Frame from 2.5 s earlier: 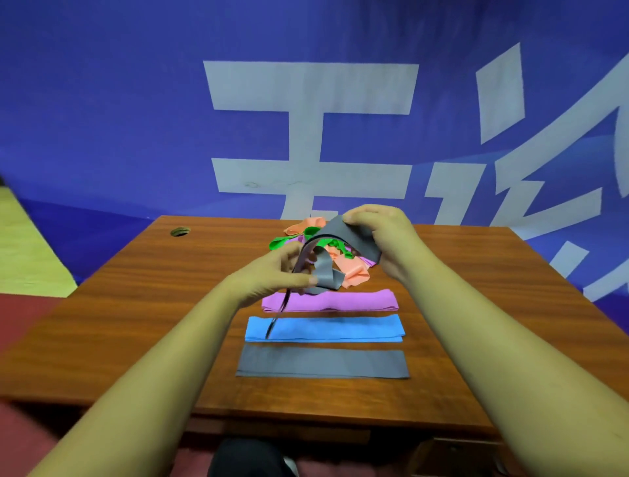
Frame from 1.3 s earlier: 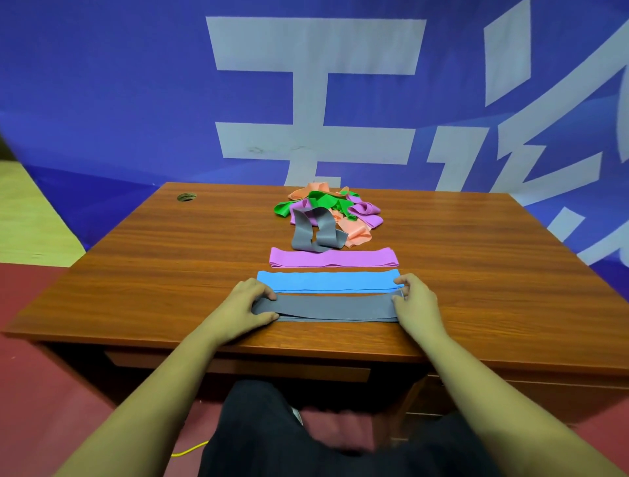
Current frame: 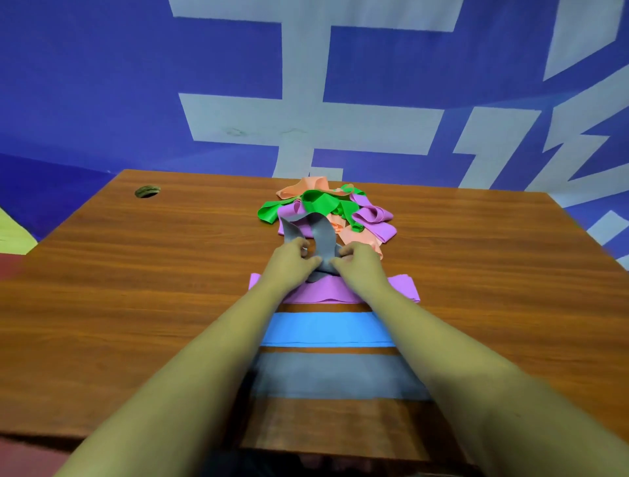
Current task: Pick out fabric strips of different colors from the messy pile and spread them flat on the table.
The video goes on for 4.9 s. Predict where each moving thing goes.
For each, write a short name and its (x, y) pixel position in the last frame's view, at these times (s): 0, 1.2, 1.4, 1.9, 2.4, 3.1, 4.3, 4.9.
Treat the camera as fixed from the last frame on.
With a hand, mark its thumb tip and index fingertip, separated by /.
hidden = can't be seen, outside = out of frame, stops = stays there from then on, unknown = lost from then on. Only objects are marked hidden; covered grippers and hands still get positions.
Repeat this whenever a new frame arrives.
gray fabric strip: (323, 242) (403, 226) (391, 245) (355, 280) (341, 299) (335, 298) (331, 384) (336, 379)
left hand: (316, 257)/(309, 246) (334, 183)/(328, 184) (337, 183)/(340, 202) (381, 163)/(396, 167) (359, 258)/(366, 255) (300, 339)/(303, 311) (249, 400)/(252, 352) (302, 289)/(301, 277)
right hand: (337, 264)/(341, 268) (421, 174)/(407, 175) (434, 155)/(410, 145) (400, 140)/(395, 123) (372, 180)/(373, 174) (410, 239)/(402, 215) (425, 356)/(412, 347) (394, 279)/(389, 272)

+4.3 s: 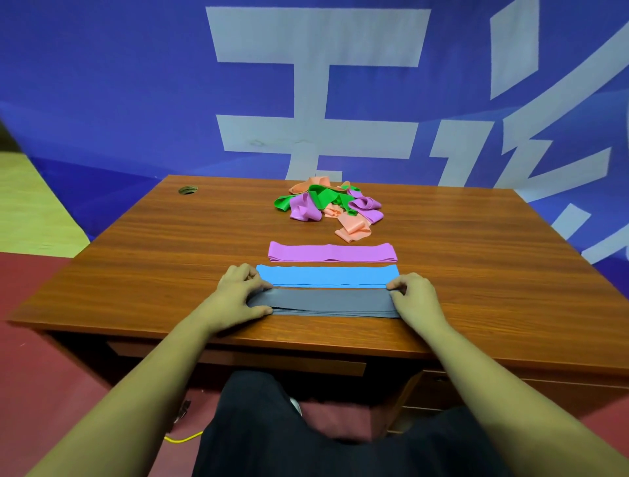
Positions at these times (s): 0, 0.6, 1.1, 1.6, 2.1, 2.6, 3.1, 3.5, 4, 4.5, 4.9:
peach fabric strip: (353, 227) (353, 227) (354, 221) (360, 191) (356, 174) (358, 172) (352, 173) (353, 181) (376, 176) (367, 179) (366, 179)
left hand: (272, 308)/(272, 287) (308, 244)/(307, 237) (349, 237)/(340, 231) (350, 187)/(345, 189) (363, 124)/(357, 131) (349, 111)/(347, 119) (350, 114)/(350, 120) (354, 140)/(346, 146) (360, 143)/(356, 148) (371, 134)/(368, 139) (362, 139)/(360, 141)
right hand: (397, 291)/(388, 287) (374, 239)/(372, 236) (368, 234)/(372, 236) (369, 198)/(370, 201) (366, 152)/(368, 154) (360, 135)/(363, 136) (369, 135)/(367, 130) (382, 127)/(375, 128) (390, 126)/(382, 128) (386, 127)/(379, 128) (393, 137)/(382, 135)

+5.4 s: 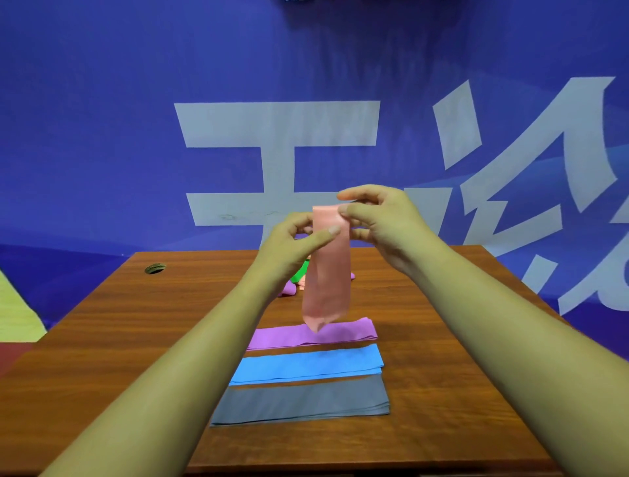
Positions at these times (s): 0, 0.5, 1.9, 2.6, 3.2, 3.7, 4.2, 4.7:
peach fabric strip: (328, 268) (346, 284) (334, 289) (339, 278) (392, 314) (459, 340) (461, 335) (443, 335)
left hand: (336, 228)/(335, 223) (332, 249)/(338, 247) (341, 227)/(341, 234) (343, 321)/(344, 320) (336, 332)/(340, 330) (399, 327)/(397, 321) (396, 324)/(395, 320) (340, 298)/(337, 292)
right hand: (341, 211)/(338, 200) (361, 218)/(362, 211) (353, 223)/(352, 226) (359, 201)/(353, 206) (468, 287)/(462, 288) (539, 331)/(534, 332) (536, 332)/(534, 337) (431, 296)/(429, 292)

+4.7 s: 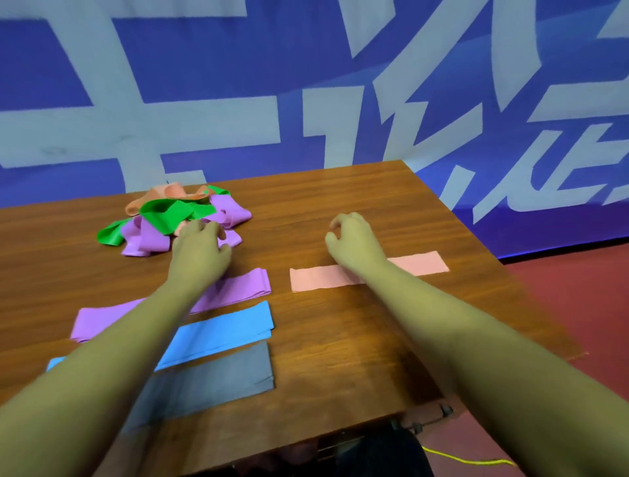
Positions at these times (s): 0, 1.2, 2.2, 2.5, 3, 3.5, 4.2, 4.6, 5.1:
purple fabric strip: (227, 215) (212, 175) (161, 212) (161, 242) (171, 221) (183, 256) (133, 309) (142, 311) (149, 308)
left hand: (221, 248)/(217, 241) (187, 146)/(185, 136) (87, 60)/(94, 55) (136, 143)/(111, 123) (196, 257)/(208, 243) (137, 336)/(163, 315) (39, 331)/(39, 322) (57, 319)/(53, 308) (79, 316)/(79, 313)
right hand: (331, 232)/(332, 226) (190, 114)/(195, 116) (128, 57)/(140, 60) (129, 66)/(135, 81) (150, 67)/(150, 78) (266, 146)/(258, 152) (240, 260)/(242, 262) (241, 274)/(249, 264) (249, 276)/(249, 272)

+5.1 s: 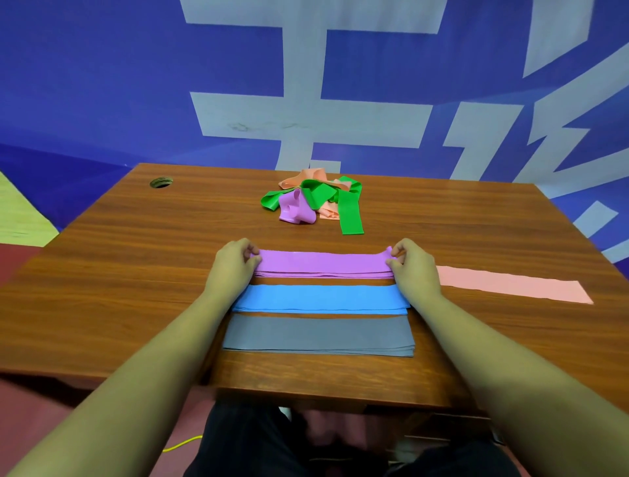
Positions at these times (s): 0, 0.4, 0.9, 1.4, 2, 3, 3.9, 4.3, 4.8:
green fabric strip: (350, 209) (350, 209) (349, 206) (368, 165) (395, 185) (510, 300) (493, 309) stops
left hand: (258, 257)/(258, 255) (269, 242)/(270, 238) (334, 233)/(335, 216) (370, 170)/(371, 170) (411, 209)/(407, 205) (430, 293)/(432, 285) (428, 279)/(427, 276) (333, 238)/(329, 229) (326, 240)/(318, 238)
right hand: (390, 259)/(393, 256) (386, 242)/(384, 240) (354, 227)/(349, 226) (389, 151)/(383, 144) (446, 87)/(450, 85) outside (588, 299)/(597, 295) (426, 239)/(428, 229) (335, 240)/(344, 237)

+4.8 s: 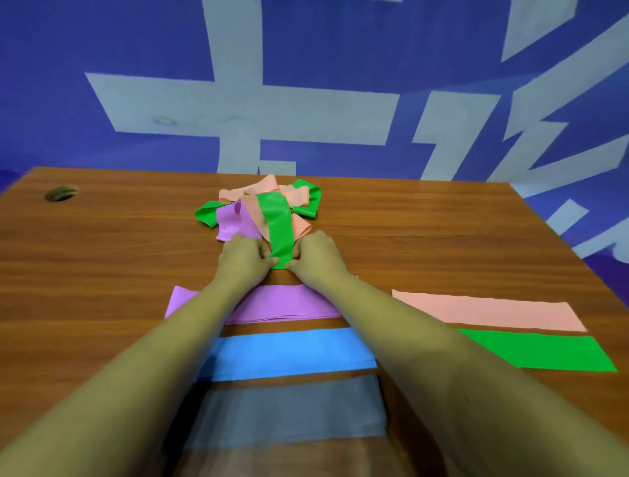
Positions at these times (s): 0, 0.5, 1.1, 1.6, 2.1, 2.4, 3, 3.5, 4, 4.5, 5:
green fabric strip: (279, 226) (295, 195) (298, 220) (351, 260) (422, 274) (468, 307) (515, 356) (501, 351) (498, 352) (536, 352) (536, 352)
left hand: (276, 264)/(265, 264) (278, 191)/(284, 184) (300, 107)/(311, 110) (345, 142)/(358, 149) (397, 328)/(404, 328) (379, 347)/(377, 350) (406, 335)/(410, 319) (403, 332)/(404, 325) (404, 329)/(400, 321) (267, 265)/(264, 257) (257, 254)/(251, 251)
right hand: (287, 264)/(299, 258) (304, 194)/(303, 194) (321, 127)/(331, 106) (366, 63)/(365, 66) (523, 117)/(518, 132) (596, 216)/(597, 227) outside (593, 346)/(601, 353) (599, 350)/(600, 341) (390, 265)/(389, 255) (279, 262)/(276, 249)

